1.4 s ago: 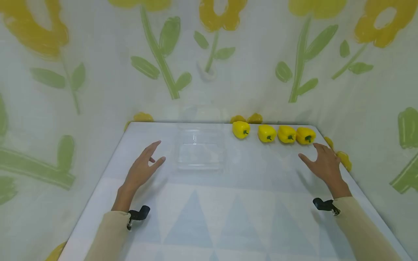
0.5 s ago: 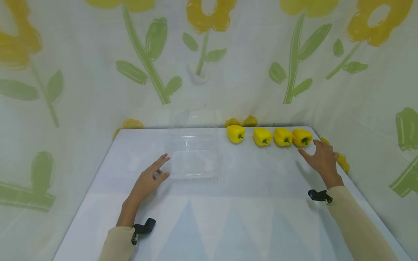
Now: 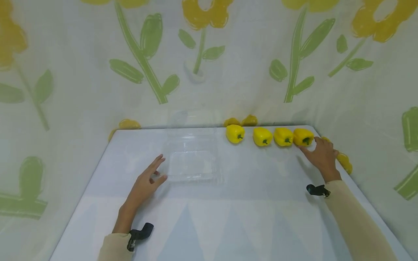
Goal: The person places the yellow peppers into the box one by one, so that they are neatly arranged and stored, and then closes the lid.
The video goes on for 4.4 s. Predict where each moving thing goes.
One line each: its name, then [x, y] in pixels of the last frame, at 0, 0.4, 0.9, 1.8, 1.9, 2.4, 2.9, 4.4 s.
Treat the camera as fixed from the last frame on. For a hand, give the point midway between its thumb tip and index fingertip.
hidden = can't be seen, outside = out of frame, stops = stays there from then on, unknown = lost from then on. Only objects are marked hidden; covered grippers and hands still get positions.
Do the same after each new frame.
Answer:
yellow bell pepper: [303, 138] [303, 138] [302, 138] [308, 139] [310, 139] [311, 140] [309, 140] [287, 139]
right hand: [308, 143] [307, 140] [306, 137] [314, 138] [315, 139] [318, 139] [316, 139] [294, 139]

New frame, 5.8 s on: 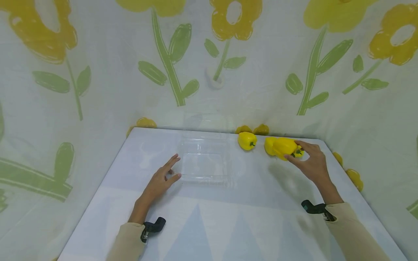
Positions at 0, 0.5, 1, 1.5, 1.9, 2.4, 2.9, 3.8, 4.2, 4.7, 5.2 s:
yellow bell pepper: [285, 148] [277, 147] [268, 147] [259, 147] [252, 147] [242, 148] [231, 148] [214, 149] [207, 150] [201, 150] [196, 151]
right hand: [291, 149] [283, 149] [274, 149] [265, 149] [257, 149] [247, 149] [236, 149] [217, 149] [209, 149] [203, 150] [198, 150]

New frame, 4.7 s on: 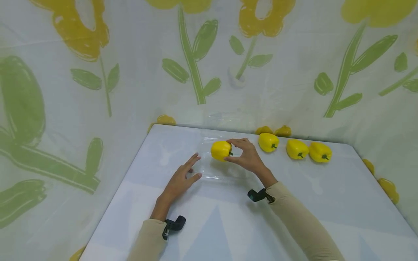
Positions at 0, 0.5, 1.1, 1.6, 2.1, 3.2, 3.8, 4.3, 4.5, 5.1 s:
yellow bell pepper: [221, 150] [216, 151] [212, 152] stops
right hand: [224, 150] [219, 150] [214, 152] [214, 151] [229, 146] [281, 147] [307, 146] [321, 147] [325, 147] [329, 150]

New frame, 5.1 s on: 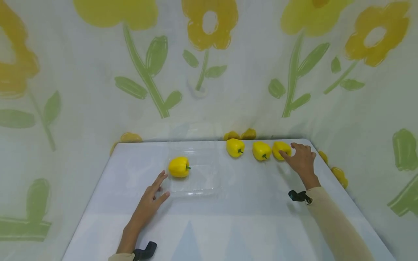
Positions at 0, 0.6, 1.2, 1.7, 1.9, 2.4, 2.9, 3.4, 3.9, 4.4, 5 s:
yellow bell pepper: [281, 151] [282, 151] [282, 150] [283, 150] [285, 150] [283, 149] [280, 148] [270, 149] [262, 149] [252, 150] [242, 149]
right hand: [287, 149] [287, 149] [284, 150] [287, 150] [288, 150] [288, 149] [285, 149] [276, 150] [266, 151] [257, 151] [247, 150]

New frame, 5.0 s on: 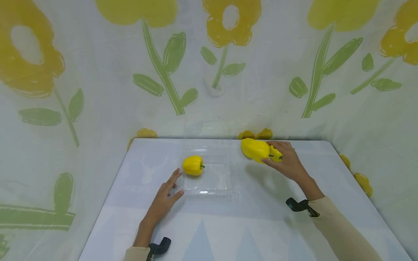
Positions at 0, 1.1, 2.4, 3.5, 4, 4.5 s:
yellow bell pepper: [259, 151] [244, 153] [221, 158] [217, 165] stops
right hand: [263, 153] [248, 153] [225, 158] [221, 165] [224, 164] [250, 153]

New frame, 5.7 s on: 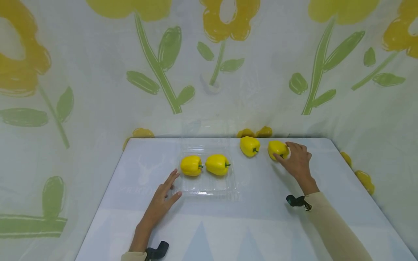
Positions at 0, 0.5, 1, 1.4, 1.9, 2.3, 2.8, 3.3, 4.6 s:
yellow bell pepper: [278, 150] [278, 151] [278, 151] [278, 151] [274, 151] [268, 154] [263, 158] [247, 157] [214, 165]
right hand: [280, 149] [281, 150] [281, 150] [281, 151] [278, 151] [272, 155] [267, 158] [253, 158] [219, 163]

